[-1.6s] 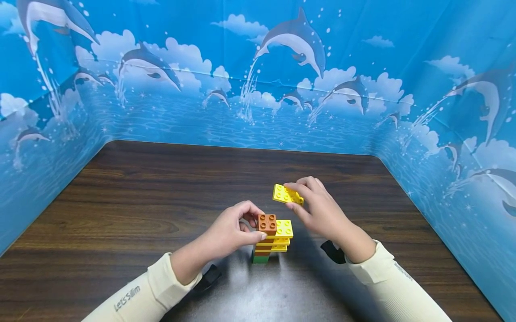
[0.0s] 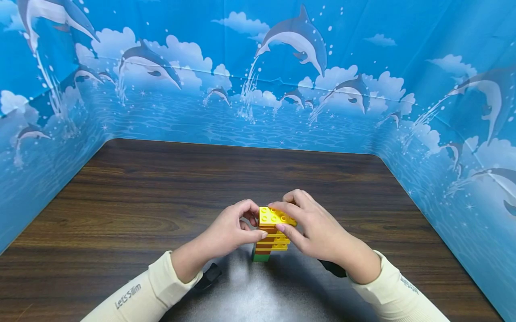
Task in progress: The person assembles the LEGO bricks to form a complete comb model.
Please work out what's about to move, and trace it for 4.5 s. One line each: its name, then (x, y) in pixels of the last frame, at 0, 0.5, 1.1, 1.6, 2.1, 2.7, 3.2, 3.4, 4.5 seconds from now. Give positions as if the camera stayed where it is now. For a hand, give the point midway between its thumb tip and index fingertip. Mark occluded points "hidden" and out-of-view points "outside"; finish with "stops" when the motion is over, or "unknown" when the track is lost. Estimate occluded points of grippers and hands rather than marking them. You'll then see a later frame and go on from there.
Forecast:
left hand: (258, 226) (259, 226) (260, 226) (260, 219) (259, 219) (259, 220) (259, 219) (259, 218) (256, 239)
right hand: (267, 218) (267, 220) (267, 222) (272, 219) (276, 220) (275, 220) (276, 220) (278, 219) (278, 240)

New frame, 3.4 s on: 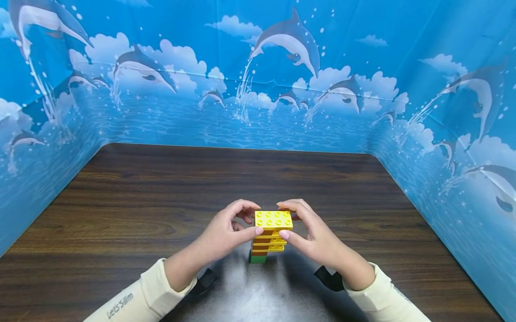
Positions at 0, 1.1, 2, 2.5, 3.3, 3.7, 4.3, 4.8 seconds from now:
flat yellow LEGO plate: (273, 219) (273, 220) (272, 218) (271, 200) (265, 179) (263, 175) stops
orange, yellow and green LEGO comb assembly: (266, 241) (267, 241) (266, 240) (266, 228) (261, 212) (261, 208) stops
left hand: (254, 220) (252, 240) (252, 241) (251, 229) (246, 214) (244, 209) stops
right hand: (273, 220) (274, 241) (270, 240) (271, 229) (270, 211) (269, 206) stops

